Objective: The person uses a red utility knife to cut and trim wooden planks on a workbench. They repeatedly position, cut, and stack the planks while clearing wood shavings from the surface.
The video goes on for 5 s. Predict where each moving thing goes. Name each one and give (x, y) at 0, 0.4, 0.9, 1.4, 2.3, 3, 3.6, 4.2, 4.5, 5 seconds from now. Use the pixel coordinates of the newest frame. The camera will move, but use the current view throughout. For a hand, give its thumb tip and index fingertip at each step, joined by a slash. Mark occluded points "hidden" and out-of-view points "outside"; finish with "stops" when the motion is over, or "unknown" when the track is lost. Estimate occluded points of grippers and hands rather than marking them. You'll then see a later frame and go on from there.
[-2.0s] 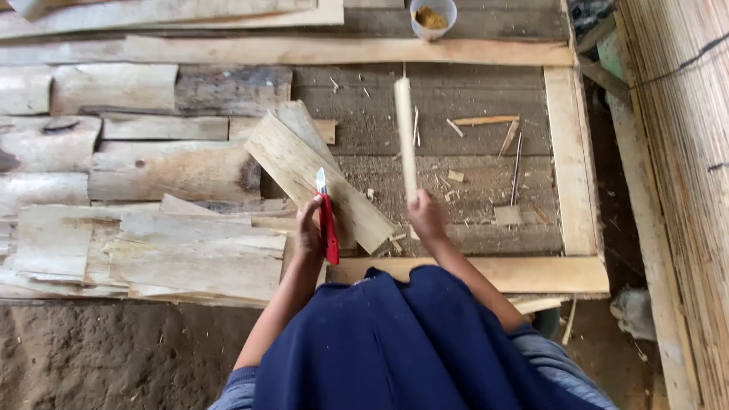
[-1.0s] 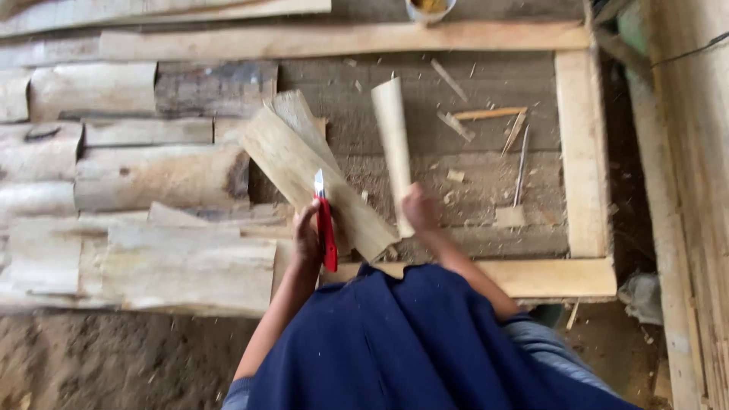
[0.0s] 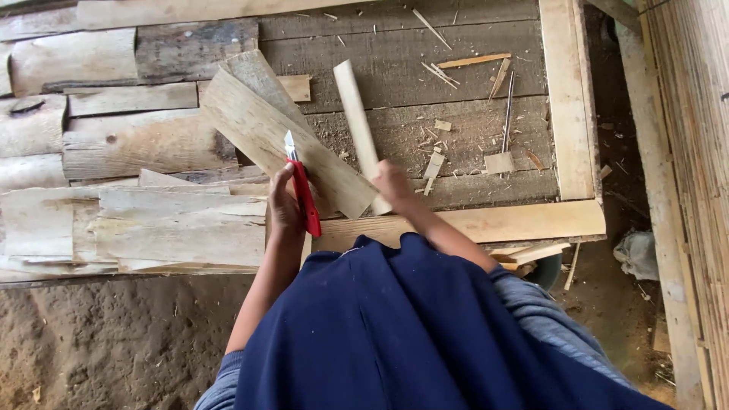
red utility knife: (303, 189) (313, 187) (328, 186) (332, 187) (330, 184) (340, 181) (344, 185) (358, 184) (375, 177) (380, 177)
narrow straight wooden strip: (361, 137) (376, 123) (423, 108) (364, 94) (410, 83) (402, 93) (424, 98) (479, 110) (442, 126) (432, 126)
bunch of pale veneer pieces: (281, 137) (293, 137) (309, 137) (315, 136) (315, 133) (329, 132) (331, 136) (350, 138) (370, 134) (381, 125)
bunch of thin wood slivers: (490, 77) (490, 77) (510, 71) (512, 62) stops
left hand: (293, 165)/(289, 171) (304, 163)/(299, 169) (323, 160)/(316, 163) (329, 157)/(326, 160) (327, 146)/(326, 153) (341, 150)/(334, 151) (346, 158)/(339, 156) (363, 157)/(356, 155) (387, 150)/(372, 147) (398, 142)/(366, 127)
right hand: (376, 177)/(379, 171) (405, 177)/(400, 177) (433, 159)/(436, 157) (386, 136)/(384, 136) (405, 120)/(407, 119) (403, 140)/(403, 140) (423, 139)/(422, 134) (488, 154)/(485, 154) (469, 167)/(466, 167) (494, 141)/(509, 123)

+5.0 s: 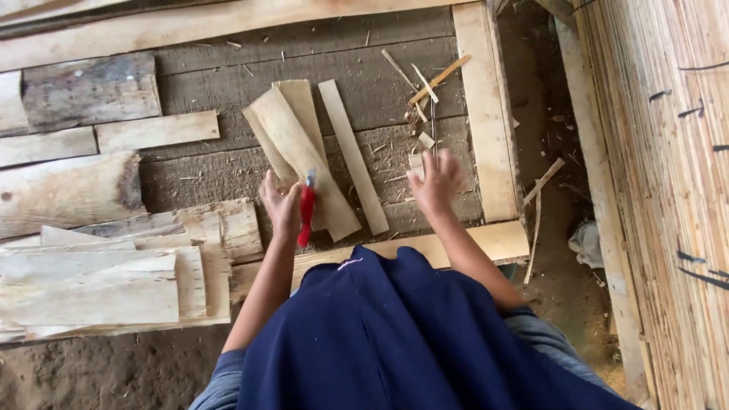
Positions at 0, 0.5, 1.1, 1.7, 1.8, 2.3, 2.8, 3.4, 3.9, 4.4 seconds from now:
bunch of thin wood slivers: (431, 89) (431, 89) (408, 101) (403, 129) (401, 133) (402, 158) (397, 158) (466, 148) (507, 222) (550, 260)
small square wood offcut: (421, 197) (421, 197) (421, 197) (421, 197) (421, 197) (421, 197) (421, 197) (421, 197) (436, 224) (524, 270)
left hand: (304, 186)/(272, 171) (348, 182)/(350, 169) (378, 186)/(383, 178) (378, 151)/(389, 124) (379, 155)/(395, 122) (380, 163)/(390, 152) (383, 163)/(388, 160) (397, 208)/(405, 200) (421, 226)/(427, 203) (501, 249)/(503, 241)
right hand: (412, 171)/(424, 152) (412, 117)/(416, 97) (408, 105)/(412, 96) (391, 148)/(421, 119) (389, 165)/(411, 126) (410, 166)/(417, 142) (410, 166)/(408, 156) (450, 158)/(452, 153) (485, 227)/(483, 217) (535, 261)/(535, 252)

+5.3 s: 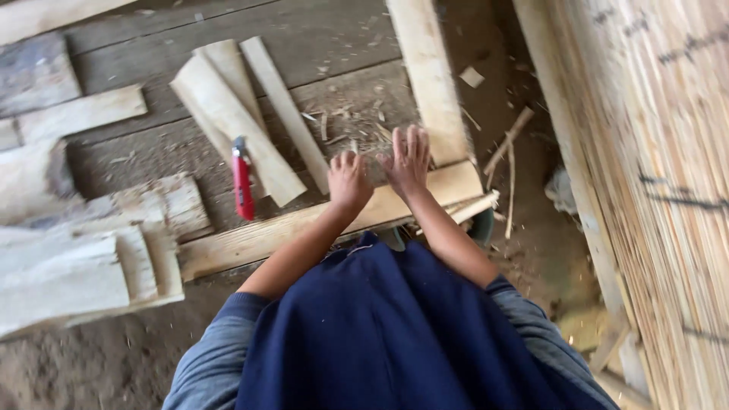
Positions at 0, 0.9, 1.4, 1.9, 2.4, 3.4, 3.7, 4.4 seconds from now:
red utility knife: (243, 180) (243, 180) (243, 180) (243, 180) (243, 180) (256, 175) (254, 164) (236, 151)
narrow straight wooden strip: (289, 116) (289, 116) (289, 116) (289, 116) (289, 116) (289, 116) (269, 108) (284, 118)
left hand: (365, 179)/(361, 166) (318, 179)/(322, 170) (359, 166)/(364, 159) (467, 243)/(480, 231) (477, 253)/(474, 259) (250, 197)/(241, 190) (247, 186)/(244, 184) (235, 170)/(233, 166)
right hand: (378, 157)/(397, 130) (329, 130)/(331, 127) (373, 129)/(377, 122) (487, 219)/(500, 215) (506, 207)/(506, 213) (256, 162)/(278, 145) (255, 167)/(269, 149) (253, 154)/(275, 148)

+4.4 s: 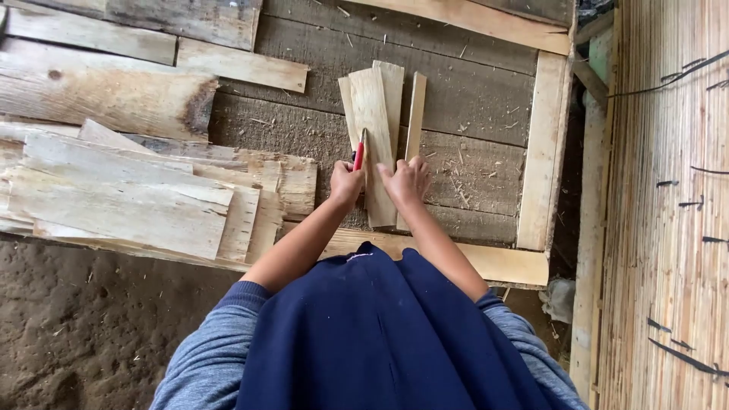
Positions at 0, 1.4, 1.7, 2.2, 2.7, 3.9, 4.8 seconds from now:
red utility knife: (359, 157) (478, 217) (478, 212) (410, 179) (340, 180) (210, 192) (329, 178)
narrow straight wooden strip: (412, 148) (428, 153) stops
bunch of pale veneer pieces: (375, 139) (534, 195) stops
wide veneer sheet with ragged end: (123, 194) (123, 194) (123, 194) (123, 194) (123, 194) (113, 200) (207, 122)
left hand: (363, 176)/(358, 171) (477, 224)/(476, 207) (471, 221)/(469, 207) (376, 200)/(379, 194) (293, 207)/(290, 196) (204, 224)/(197, 209) (226, 169)/(211, 161)
right hand: (379, 168)/(397, 170) (544, 219)/(567, 210) (475, 201)/(478, 196) (397, 185)/(417, 169) (329, 185)/(333, 178) (214, 212)/(218, 192) (307, 168)/(319, 166)

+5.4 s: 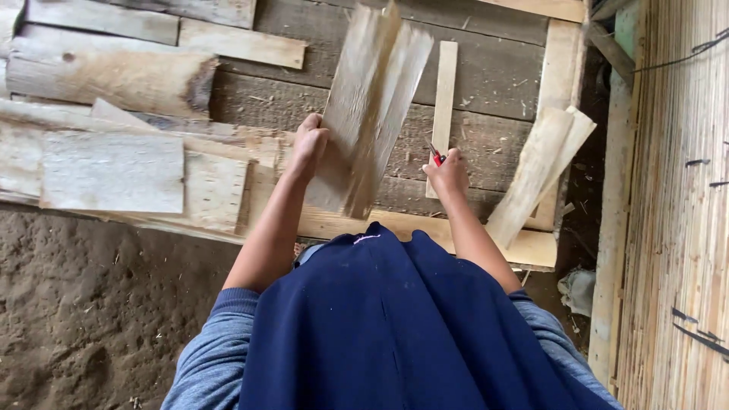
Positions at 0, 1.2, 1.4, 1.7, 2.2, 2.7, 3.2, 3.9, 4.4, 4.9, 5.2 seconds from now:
red utility knife: (439, 161) (452, 187) (450, 185) (452, 185) (450, 186) (478, 170) (459, 170) (457, 170) (474, 112) (468, 110) (468, 110)
narrow straight wooden strip: (442, 117) (467, 113) (461, 111) (459, 109) (457, 110) (456, 123) (455, 122) (452, 125) stops
wide veneer sheet with ragged end: (367, 112) (388, 116) (394, 109) stops
left hand: (327, 141)/(331, 129) (373, 88)/(380, 88) (411, 110)/(426, 97) (445, 149)/(452, 120) (446, 154)/(453, 120) stops
right hand: (427, 169)/(448, 156) (440, 185)/(466, 159) (438, 182)/(463, 158) (439, 182)/(462, 160) (437, 184)/(460, 161) (467, 177)/(472, 169) (442, 178)/(460, 165) (444, 180)/(457, 165) (471, 127)/(476, 117) (464, 123)/(470, 114) (463, 127)/(467, 117)

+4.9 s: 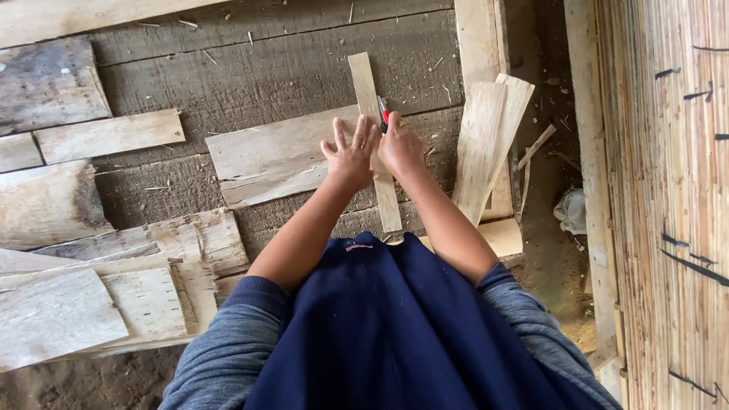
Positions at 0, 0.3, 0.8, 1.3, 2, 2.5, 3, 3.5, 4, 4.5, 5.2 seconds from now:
red utility knife: (385, 120) (385, 119) (391, 151) (396, 177) (388, 120) (385, 119) (389, 143) (396, 178) (401, 162) (383, 117) (395, 171)
right hand: (385, 136)/(390, 121) (385, 140)/(387, 126) (391, 170)/(393, 159) (401, 196)/(401, 187) (388, 136)/(396, 121) (382, 138)/(390, 122) (391, 164)/(395, 148) (394, 202)/(401, 191) (400, 179)/(407, 167) (371, 130)/(388, 127) (400, 191)/(403, 177)

